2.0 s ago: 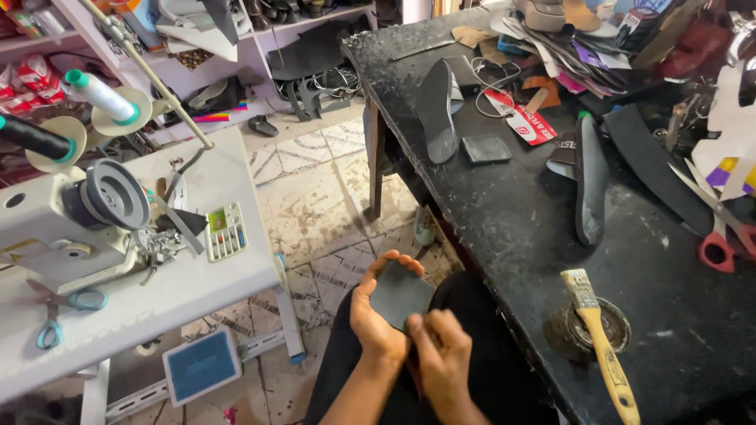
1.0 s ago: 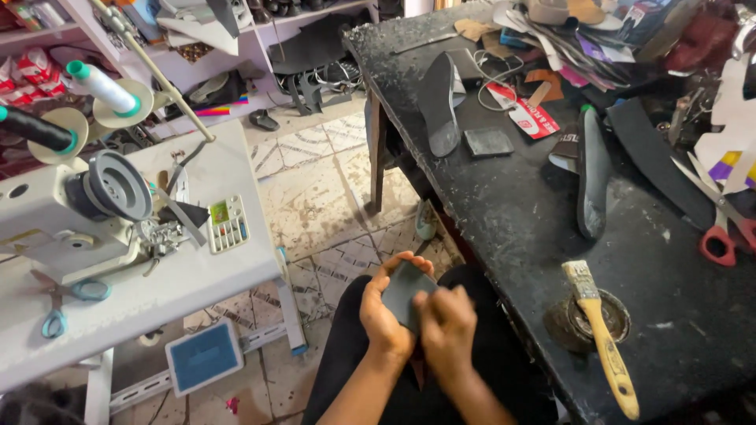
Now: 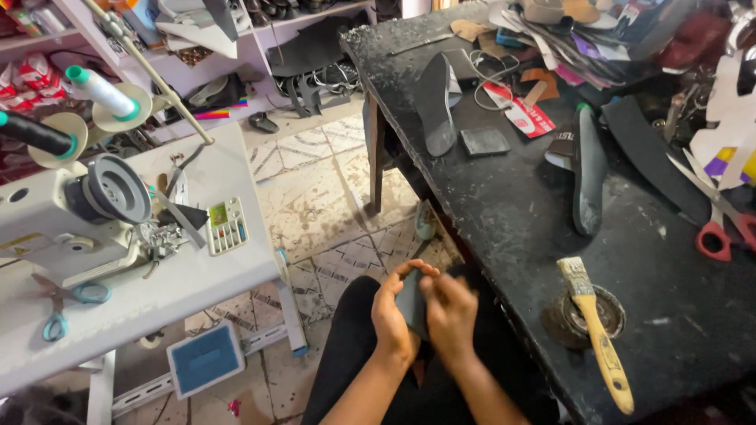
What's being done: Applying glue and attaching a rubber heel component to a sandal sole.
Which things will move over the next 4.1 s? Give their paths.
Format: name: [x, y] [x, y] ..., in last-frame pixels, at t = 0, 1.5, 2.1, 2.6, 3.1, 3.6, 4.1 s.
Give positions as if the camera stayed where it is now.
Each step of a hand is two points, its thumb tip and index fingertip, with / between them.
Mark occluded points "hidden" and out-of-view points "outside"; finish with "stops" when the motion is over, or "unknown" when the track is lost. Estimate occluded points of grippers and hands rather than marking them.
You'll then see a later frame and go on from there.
square black rubber heel piece: [411, 300] [411, 295] [398, 294] stops
left hand: [399, 282]/[420, 264] [388, 273]/[398, 263] [346, 258]/[407, 256] [348, 264]/[400, 253] [351, 263]/[397, 252] [357, 266]/[399, 254] [348, 265]/[392, 250]
right hand: [425, 279]/[424, 282] [435, 289]/[428, 293] [448, 289]/[444, 304] [417, 305]/[422, 332] [417, 306]/[426, 333] [430, 285]/[433, 314] [415, 308]/[425, 334]

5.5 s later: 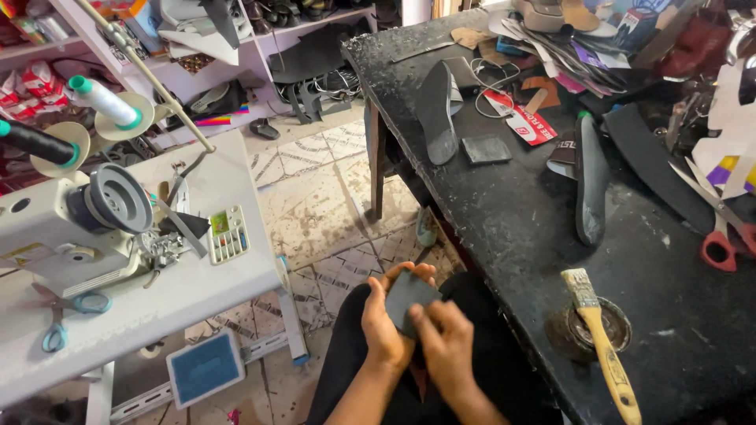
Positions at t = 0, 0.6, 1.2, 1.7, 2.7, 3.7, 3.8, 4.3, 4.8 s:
square black rubber heel piece: [409, 299] [408, 300] [413, 300] [415, 312] hidden [413, 318] [411, 318] [402, 302] [404, 297]
left hand: [366, 276]/[409, 266] [363, 279]/[407, 269] [372, 280]/[413, 271] [386, 283]/[422, 278] [388, 290]/[428, 291] [381, 276]/[397, 280] [354, 279]/[397, 274] [347, 270]/[397, 255] [363, 264]/[404, 253]
right hand: [414, 309]/[423, 321] [407, 320]/[421, 332] [409, 317]/[421, 331] [429, 286]/[434, 304] [408, 300]/[422, 313] [434, 297]/[427, 301] [436, 296]/[428, 297] [445, 290]/[442, 309] [432, 292]/[437, 320]

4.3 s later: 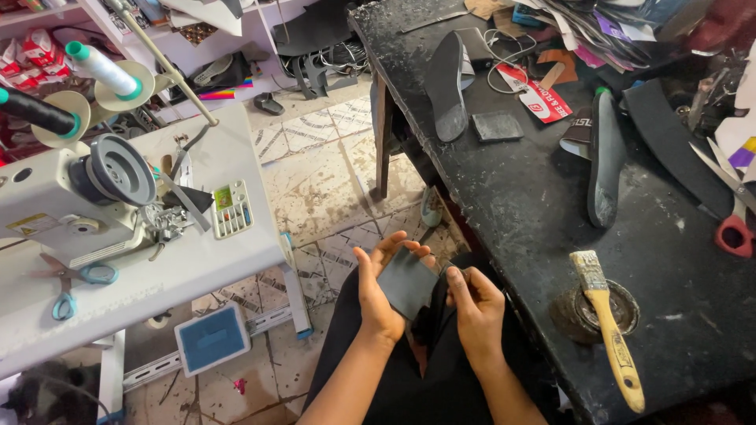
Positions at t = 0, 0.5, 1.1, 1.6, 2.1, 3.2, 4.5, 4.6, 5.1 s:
square black rubber heel piece: [406, 282] [409, 277] [413, 271] [409, 269] [405, 259] [487, 253] [537, 223] stops
small reddish sandpaper piece: hidden hidden [431, 286] [428, 283] [453, 326] [661, 245] stops
left hand: [352, 249]/[403, 235] [367, 244]/[409, 233] [385, 251]/[407, 224] [384, 255]/[405, 225] [367, 234]/[392, 212] [508, 251]/[495, 239] [387, 193]/[437, 167] [381, 194]/[431, 168] [397, 227]/[430, 182]
right hand: [451, 271]/[447, 290] [438, 273]/[441, 301] [434, 286]/[443, 311] [431, 286]/[444, 314] [457, 333]/[463, 360] [725, 270]/[714, 254] outside [600, 304]/[629, 258] [443, 229]/[398, 227]

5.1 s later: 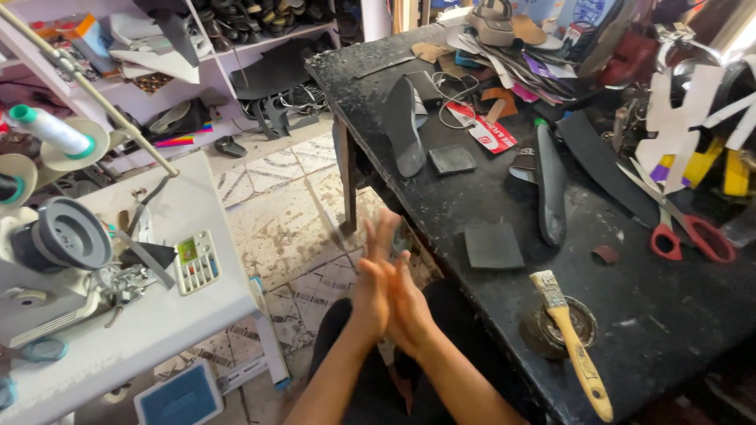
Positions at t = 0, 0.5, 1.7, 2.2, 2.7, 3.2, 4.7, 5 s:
black slide sandal: [405, 125] [405, 125] [329, 170] [318, 239] [322, 254] [365, 278] [367, 295] [380, 298]
square black rubber heel piece: [451, 159] [451, 159] [451, 159] [451, 159] [381, 191] [446, 337] [449, 301] [449, 304]
left hand: [361, 262]/[390, 214] [367, 254]/[367, 200] [284, 214]/[333, 201] [284, 238]/[328, 219] [313, 251]/[337, 236] [386, 326]/[394, 278] [411, 330]/[388, 283] [431, 343]/[407, 293]
right hand: [408, 258]/[365, 259] [412, 255]/[387, 246] [329, 192]/[340, 192] [419, 163]/[465, 140] [403, 193]/[377, 184] [488, 319]/[431, 309] [461, 340]/[484, 291] [443, 334]/[462, 283]

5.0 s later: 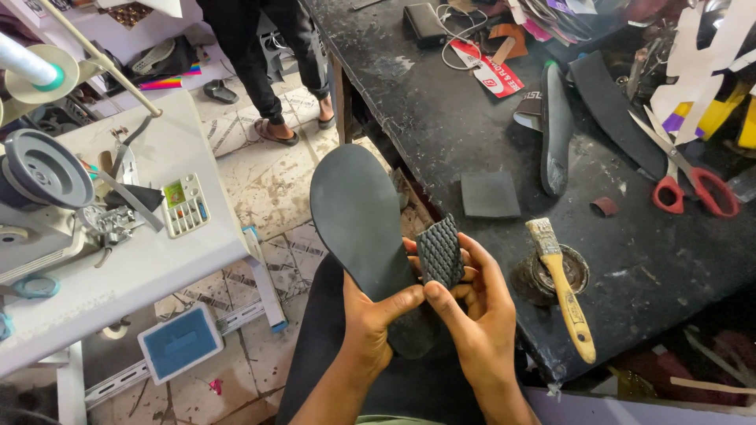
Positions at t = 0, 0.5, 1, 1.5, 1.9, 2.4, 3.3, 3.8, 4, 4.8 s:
black slide sandal: [370, 246] [372, 251] [365, 241] [366, 238] [370, 245] [357, 205] [371, 180] [380, 169] [382, 170] [365, 168]
square black rubber heel piece: [439, 253] [445, 264] [445, 262] [470, 268] [459, 272] [465, 300] [452, 326] [452, 326] [456, 323] [439, 306]
left hand: [420, 290]/[397, 241] [408, 291]/[392, 245] [431, 311]/[411, 265] [410, 318]/[417, 258] [313, 246]/[395, 217] [303, 214]/[383, 177] [304, 181]/[402, 141] [312, 170]/[419, 141] [314, 172]/[420, 138] [297, 195]/[400, 137]
right hand: [432, 281]/[455, 233] [453, 304]/[482, 228] [436, 301]/[483, 237] [449, 309]/[488, 243] [427, 304]/[497, 239] [456, 332]/[483, 263] [410, 359]/[506, 283] [411, 364]/[508, 287] [413, 358]/[508, 287] [396, 339]/[485, 266]

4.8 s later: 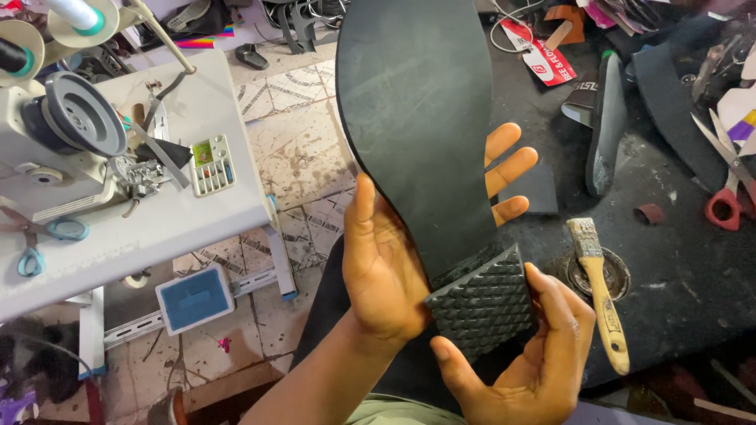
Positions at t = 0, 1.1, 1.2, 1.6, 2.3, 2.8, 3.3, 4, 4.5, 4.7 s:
left hand: [353, 170]/[468, 118] [351, 175]/[472, 122] [353, 175]/[470, 122] [352, 176]/[469, 125] [354, 178]/[471, 126] [352, 177]/[470, 127] [352, 180]/[471, 136] [351, 175]/[476, 129] stops

